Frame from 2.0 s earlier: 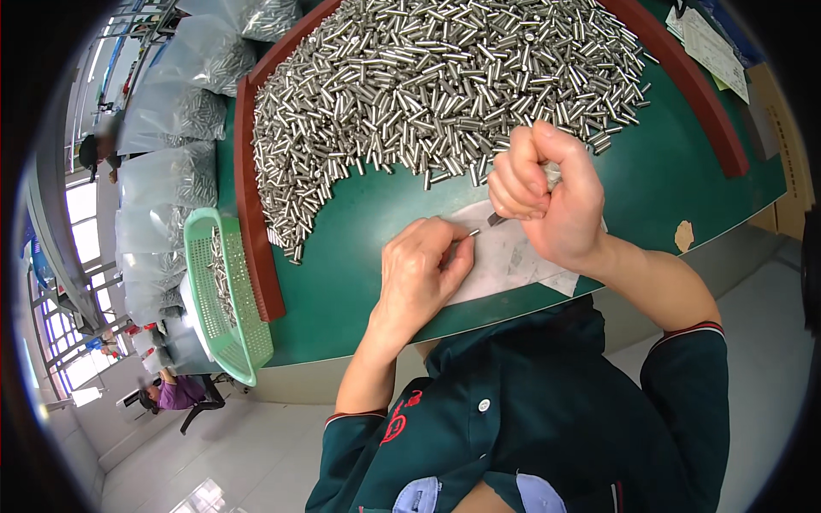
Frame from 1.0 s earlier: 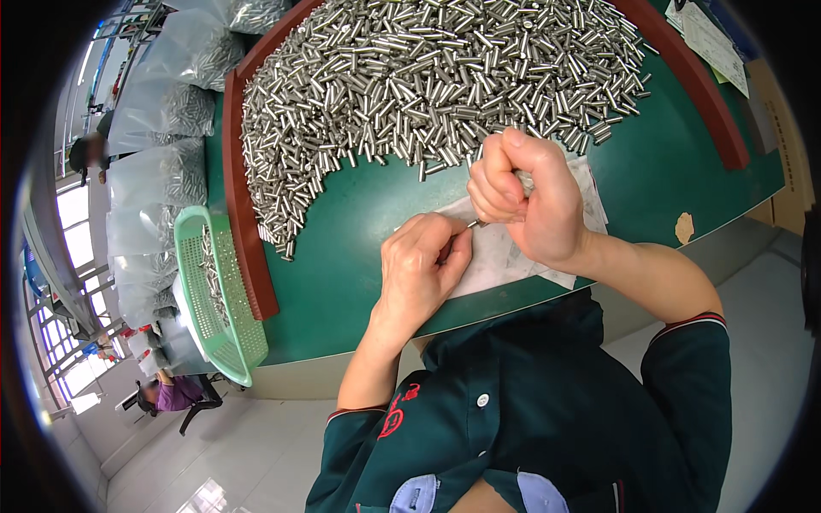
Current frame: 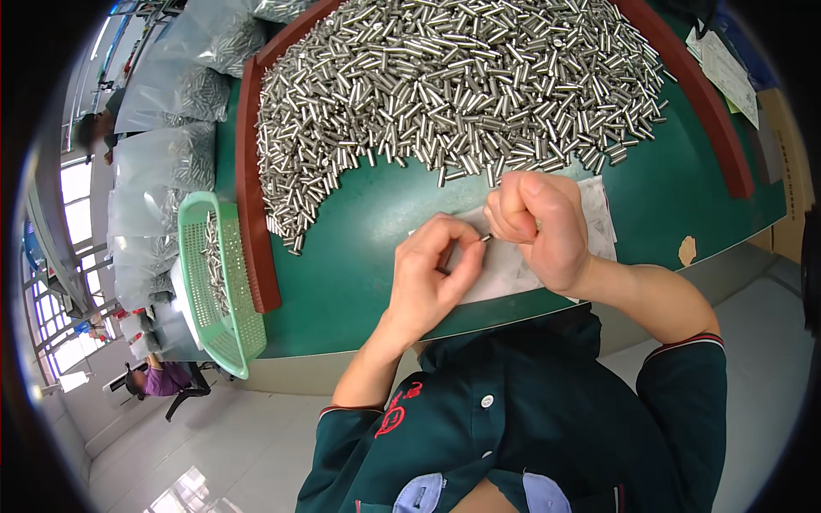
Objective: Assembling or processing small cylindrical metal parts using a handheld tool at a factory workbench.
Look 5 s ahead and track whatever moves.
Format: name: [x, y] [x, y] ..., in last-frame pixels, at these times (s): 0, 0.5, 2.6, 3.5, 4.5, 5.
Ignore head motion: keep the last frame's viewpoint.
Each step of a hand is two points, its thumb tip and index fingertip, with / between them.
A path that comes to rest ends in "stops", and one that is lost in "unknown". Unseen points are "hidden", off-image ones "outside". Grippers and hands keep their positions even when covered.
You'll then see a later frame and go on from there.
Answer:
flat metal hand tool with wrapped handle: [516, 224] [515, 217] [518, 210] [512, 225] [501, 234] [521, 223]
small steel pin: [485, 239] [414, 233] hidden hidden hidden hidden
left hand: [474, 244]/[466, 241] [405, 205]/[421, 206] [457, 243]/[452, 242] [470, 251]/[461, 253] [473, 252]/[464, 255] [465, 250]/[459, 254]
right hand: [518, 175]/[529, 230] [521, 157]/[533, 214] [524, 141]/[534, 201] [519, 159]/[529, 217] [496, 182]/[512, 229] [549, 170]/[550, 229]

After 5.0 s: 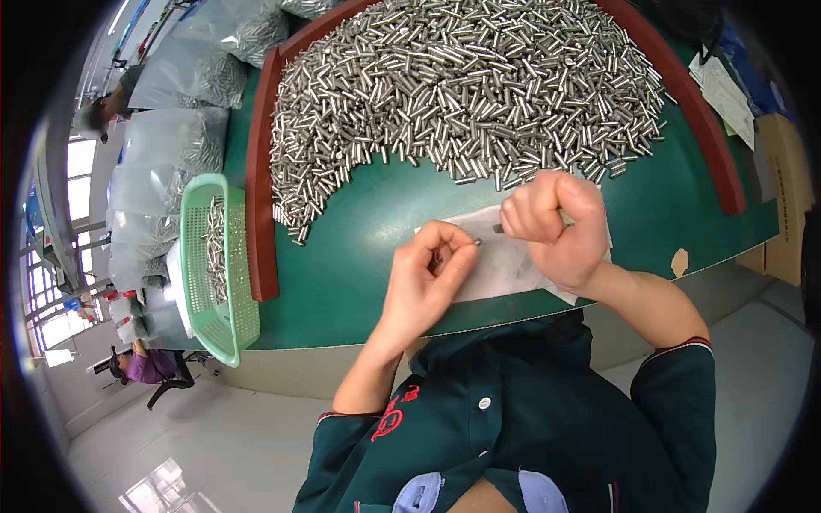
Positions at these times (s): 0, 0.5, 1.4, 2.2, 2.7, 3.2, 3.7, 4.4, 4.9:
flat metal hand tool with wrapped handle: [529, 222] [547, 205] [546, 212] [562, 184] [548, 199] [542, 207] [560, 191] [544, 211] [515, 226]
left hand: [470, 249]/[464, 252] [439, 187]/[439, 185] [282, 311]/[281, 310] [289, 394]/[281, 390] [283, 375]/[283, 378] [313, 276]/[316, 275] [460, 191]/[456, 184] [460, 265]/[465, 254] [465, 253]/[459, 246]
right hand: [557, 174]/[554, 229] [579, 148]/[572, 211] [580, 147]/[584, 210] [584, 123]/[603, 175] [565, 147]/[569, 199] [561, 153]/[563, 207] [604, 132]/[593, 196] [580, 148]/[572, 212] [526, 163]/[531, 223]

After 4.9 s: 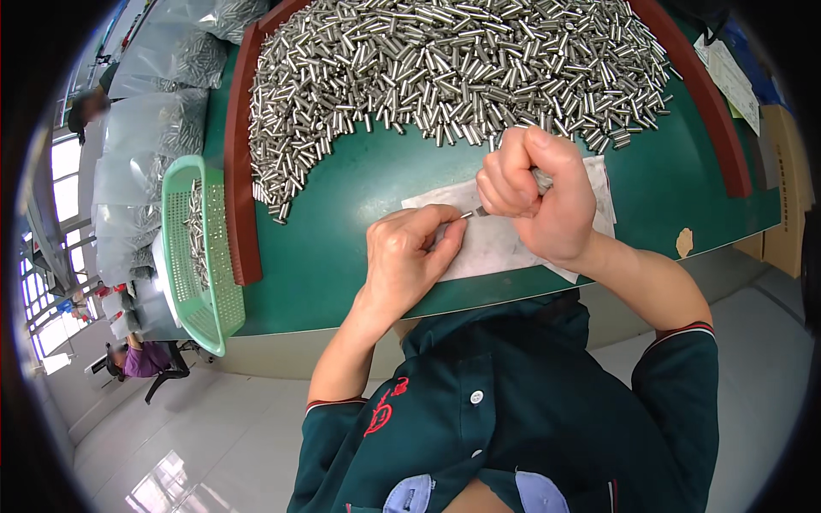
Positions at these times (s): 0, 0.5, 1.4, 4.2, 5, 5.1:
flat metal hand tool with wrapped handle: [512, 196] [505, 201] [493, 209] hidden [500, 193] [502, 194]
small steel pin: hidden hidden hidden [371, 160] [461, 233] [463, 225]
left hand: [455, 227]/[449, 220] [453, 227]/[449, 224] [455, 221]/[448, 221] [365, 158]/[380, 153] [464, 246]/[452, 236] [461, 238]/[449, 230]

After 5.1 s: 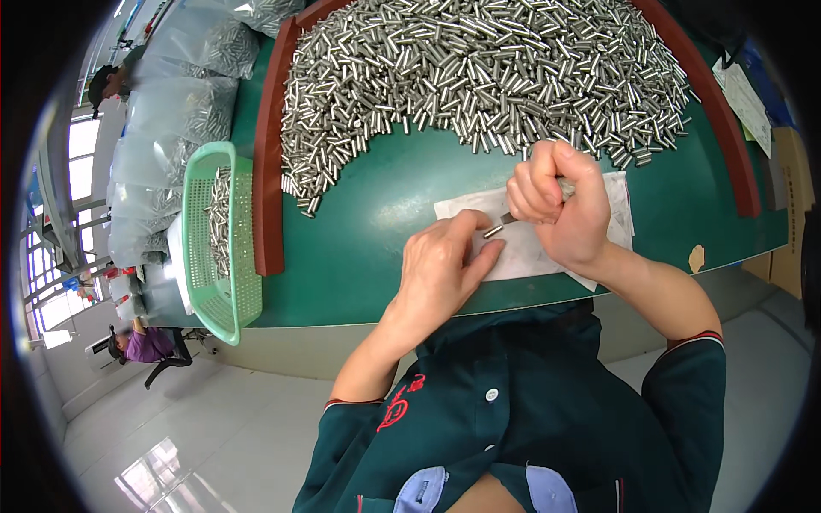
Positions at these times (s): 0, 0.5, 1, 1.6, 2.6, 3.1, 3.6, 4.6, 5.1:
flat metal hand tool with wrapped handle: [536, 204] [539, 212] [534, 212] stops
small steel pin: hidden hidden hidden hidden [479, 148] [462, 164] [432, 150] hidden hidden
small steel pin: hidden hidden hidden hidden hidden hidden hidden [477, 148] [460, 171]
left hand: [489, 244]/[479, 235] [486, 238]/[477, 237] [483, 240]/[477, 242] [485, 239]/[476, 239] [464, 162]/[461, 155] [453, 166]/[447, 162] [421, 149]/[438, 143] [471, 152]/[460, 150] [448, 172]/[451, 173]
right hand: [552, 142]/[554, 201] [558, 147]/[559, 206] [549, 148]/[554, 207] [541, 168]/[545, 226] [540, 158]/[547, 218] [539, 158]/[545, 217] [539, 164]/[548, 218] [538, 162]/[548, 215] [540, 156]/[546, 214]

